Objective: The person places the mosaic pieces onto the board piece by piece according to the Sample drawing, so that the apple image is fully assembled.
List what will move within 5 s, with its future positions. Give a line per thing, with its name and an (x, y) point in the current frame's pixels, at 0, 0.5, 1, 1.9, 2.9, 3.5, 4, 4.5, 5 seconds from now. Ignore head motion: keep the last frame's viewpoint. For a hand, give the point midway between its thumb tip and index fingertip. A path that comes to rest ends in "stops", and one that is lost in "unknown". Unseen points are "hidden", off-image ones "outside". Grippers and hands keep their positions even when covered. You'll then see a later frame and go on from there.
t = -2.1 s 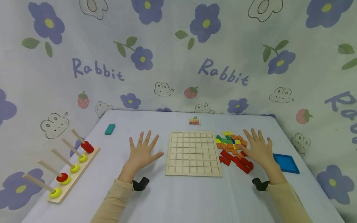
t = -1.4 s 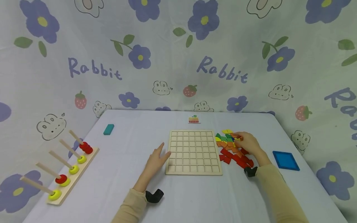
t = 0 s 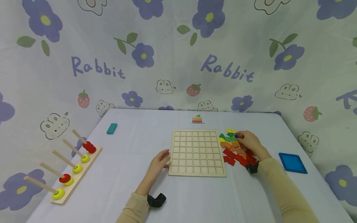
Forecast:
blue semicircle piece: (236, 137) (237, 137) (238, 137) (206, 132) (188, 137) stops
left hand: (166, 154) (166, 154) (168, 160) stops
right hand: (234, 138) (235, 139) (236, 138) (204, 129) (185, 137) (185, 138) (186, 136) (206, 129) (226, 129)

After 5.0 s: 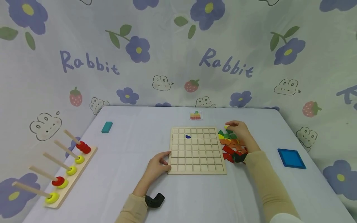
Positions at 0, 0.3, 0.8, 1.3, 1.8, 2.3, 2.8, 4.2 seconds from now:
green quarter-circle piece: (229, 131) (229, 131) (229, 131) (229, 130) (219, 125) (199, 127) (194, 132) (194, 133)
right hand: (225, 126) (228, 129) (229, 132) (229, 132) (217, 125) (197, 125) (191, 129) (210, 124)

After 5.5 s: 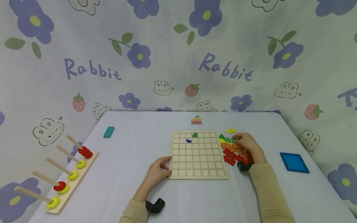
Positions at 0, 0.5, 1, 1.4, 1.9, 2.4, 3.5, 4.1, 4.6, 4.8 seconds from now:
green square piece: (233, 141) (234, 141) (235, 142) (237, 141) (227, 132) (204, 133) (200, 135) stops
right hand: (232, 141) (233, 142) (234, 142) (235, 142) (226, 132) (203, 132) (199, 133) (219, 129) (219, 137) (219, 136)

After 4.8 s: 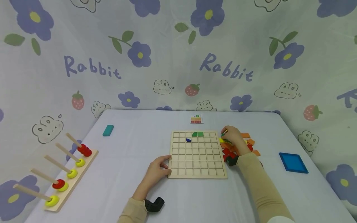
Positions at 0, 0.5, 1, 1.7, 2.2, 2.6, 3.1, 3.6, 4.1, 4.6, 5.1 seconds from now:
green quarter-circle piece: (223, 134) (207, 136) (201, 139) stops
green square piece: (228, 140) (228, 140) (228, 140) (228, 140) (228, 140) (228, 140) (230, 140) (223, 135) (196, 137) (194, 140) (194, 140)
right hand: (219, 136) (204, 133) (199, 137) (199, 136) (220, 132) (230, 134) (227, 140) (220, 132) (196, 135) (191, 138) (192, 139)

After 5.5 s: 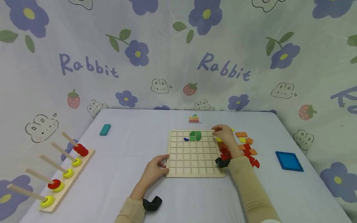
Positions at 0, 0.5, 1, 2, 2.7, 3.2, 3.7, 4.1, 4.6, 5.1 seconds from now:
yellow quarter-circle piece: (219, 140) (219, 140) (220, 137) (175, 143) stops
right hand: (210, 132) (217, 141) (217, 138) (171, 141) (170, 144) (173, 140) (214, 129) (238, 130) (241, 135) (243, 139)

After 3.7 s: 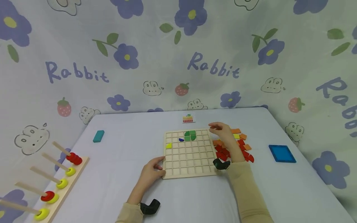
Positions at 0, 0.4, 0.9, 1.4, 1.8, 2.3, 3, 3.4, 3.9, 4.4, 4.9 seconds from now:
yellow square piece: (237, 136) (237, 136) (237, 136) (237, 135) (228, 129) (183, 137) (174, 144) stops
right hand: (207, 127) (231, 127) (234, 132) (236, 135) (225, 128) (183, 135) (173, 142) (173, 143) (182, 135) (212, 131) (217, 140)

